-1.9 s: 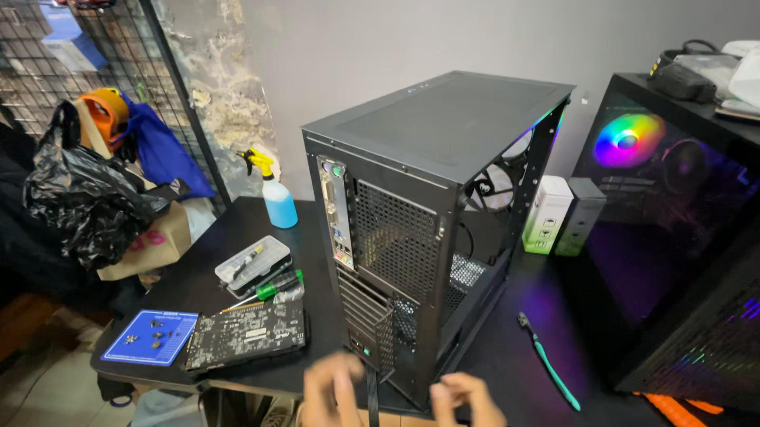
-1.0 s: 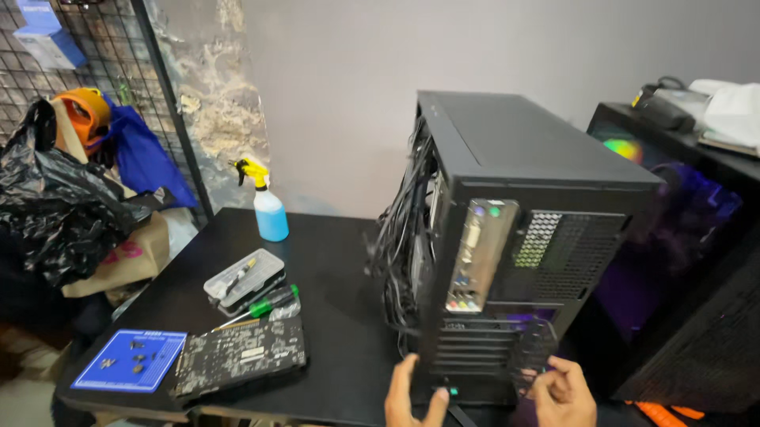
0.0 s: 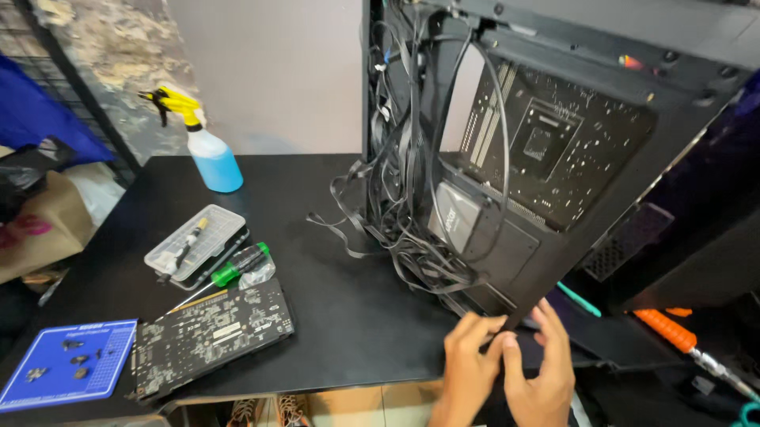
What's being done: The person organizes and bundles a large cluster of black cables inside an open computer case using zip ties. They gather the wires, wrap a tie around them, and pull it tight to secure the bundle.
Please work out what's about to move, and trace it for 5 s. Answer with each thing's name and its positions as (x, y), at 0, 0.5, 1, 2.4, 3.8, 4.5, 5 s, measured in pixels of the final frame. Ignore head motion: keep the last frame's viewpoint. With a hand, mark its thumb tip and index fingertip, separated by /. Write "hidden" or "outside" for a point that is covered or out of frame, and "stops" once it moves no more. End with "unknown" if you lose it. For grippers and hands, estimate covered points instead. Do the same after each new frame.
black computer case: (528, 160) (526, 187) stops
thin black wire: hidden hidden hidden (398, 304) (412, 273) (409, 296) (371, 302)
left hand: (508, 333)/(507, 321) (426, 277)/(430, 249) (417, 242)/(424, 238) (420, 306)/(403, 320) (422, 255)/(435, 262) (415, 271)/(409, 282) (422, 277)/(419, 282)
right hand: (513, 339)/(536, 309) (438, 316)/(429, 290) (425, 308)/(428, 277) (430, 269)/(419, 287) (431, 299)/(434, 317) (432, 300)/(434, 313) (431, 279)/(427, 298)

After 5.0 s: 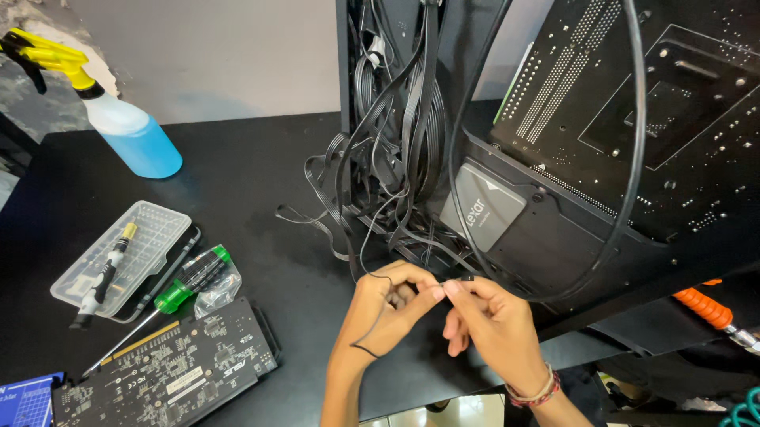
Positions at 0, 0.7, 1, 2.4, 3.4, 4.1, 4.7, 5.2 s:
thin black wire: (374, 326) (379, 365) (385, 372) (387, 391) (391, 369) (377, 367) (438, 329) (447, 333)
left hand: (441, 290)/(438, 298) (426, 231)/(421, 230) (428, 240)/(434, 230) (457, 234)/(429, 232) (346, 279)/(346, 193) (380, 244)/(386, 213) (395, 256)/(394, 230) (418, 270)/(425, 272)
right hand: (449, 286)/(444, 309) (459, 311)/(455, 322) (465, 313)/(462, 325) (449, 358)/(447, 369) (471, 375)/(459, 364) (445, 355)/(437, 340) (466, 302)/(463, 291) (463, 308)/(462, 288)

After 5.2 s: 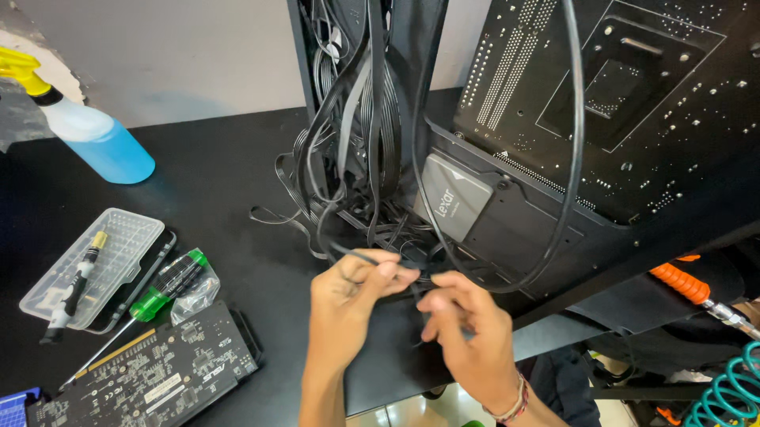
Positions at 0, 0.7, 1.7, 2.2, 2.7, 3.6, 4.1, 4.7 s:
bundle of black cables: (362, 208) (363, 225) (371, 215) (378, 208) (374, 206) (375, 209) (364, 217) (371, 230)
thin black wire: (422, 326) (416, 370) (420, 322) (450, 336) (473, 326) (459, 334) (400, 343) (399, 406)
left hand: (389, 265)/(397, 266) (397, 304)/(414, 319) (411, 282)/(410, 307) (433, 251)/(436, 247) (443, 250)/(442, 256) (413, 268)/(420, 255) (359, 271)/(374, 267) (379, 316)/(384, 348)
right hand: (438, 301)/(437, 280) (406, 305)/(408, 322) (428, 262)/(430, 284) (447, 274)/(433, 271) (435, 268)/(432, 310) (428, 279)/(423, 258) (430, 299)/(431, 297) (421, 370)/(392, 350)

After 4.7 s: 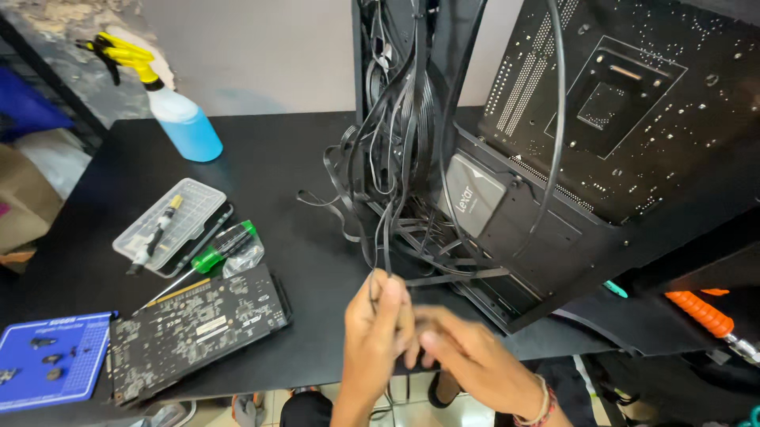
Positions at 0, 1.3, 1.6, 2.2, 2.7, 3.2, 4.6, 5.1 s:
bundle of black cables: (398, 213) (408, 207) (409, 198) (417, 214) (428, 194) (424, 202) (416, 179) (408, 183)
thin black wire: (404, 362) (436, 362) hidden hidden hidden hidden (488, 127) (470, 134)
left hand: (396, 282)/(396, 311) (403, 241)/(378, 212) (380, 254)/(371, 222) (494, 303)/(472, 310) (531, 266)/(549, 274) (558, 208)/(578, 222) (465, 269)/(488, 239) (488, 273)/(456, 234)
right hand: (426, 337)/(403, 321) (477, 330)/(489, 350) (441, 361)/(471, 363) (434, 371)/(451, 380) (469, 356)/(481, 362) (506, 303)/(500, 301) (495, 181)/(475, 184) (474, 167)/(462, 177)

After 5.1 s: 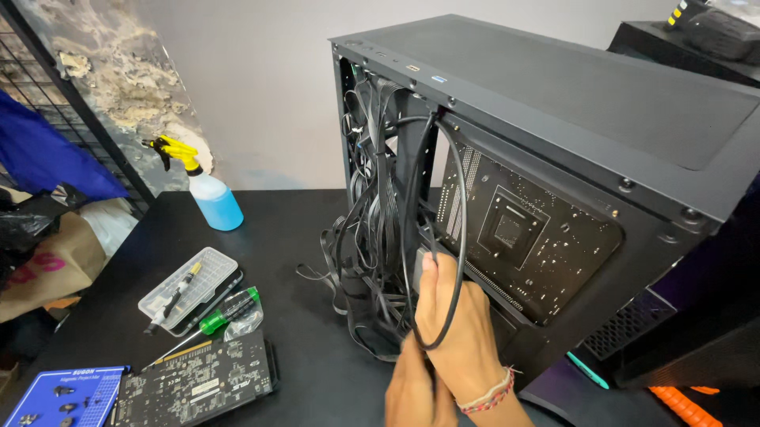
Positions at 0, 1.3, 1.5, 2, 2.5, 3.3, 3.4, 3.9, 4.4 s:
thin black wire: (430, 237) (435, 242) (438, 242) (445, 241) (453, 240) (458, 250) stops
left hand: (446, 358)/(424, 318) (435, 328)/(431, 339) (439, 281)/(457, 302) (464, 268)/(485, 255) (401, 328)/(403, 311) (414, 307)/(424, 298) stops
right hand: (429, 266)/(426, 270) (432, 287)/(437, 275) (473, 319)/(457, 286) (451, 320)/(454, 303) (450, 297)/(459, 277) (435, 325)/(437, 314) stops

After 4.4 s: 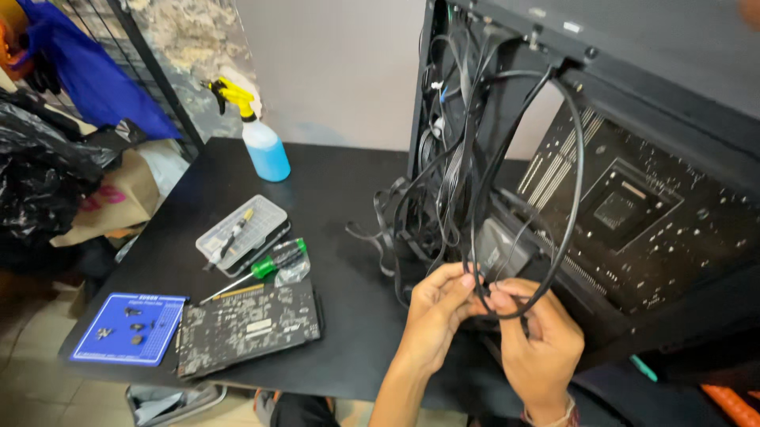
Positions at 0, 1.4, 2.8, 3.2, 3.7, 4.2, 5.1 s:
bundle of black cables: (433, 237) (436, 237) (438, 234) (439, 233) (445, 224) (442, 228) (438, 231)
thin black wire: (528, 225) (533, 228) (528, 220) (528, 224) (525, 198) (522, 207) (525, 251)
left hand: (472, 280)/(478, 273) (471, 284)/(476, 271) (477, 286)/(474, 266) (475, 282)/(466, 267) (472, 294)/(456, 265) (476, 285)/(477, 277) (484, 304)/(489, 273)
right hand: (501, 293)/(499, 290) (495, 291)/(500, 295) (508, 305)/(499, 307) (509, 310)/(497, 312) (503, 271)/(483, 287) (498, 269)/(553, 221) (514, 281)/(529, 231)

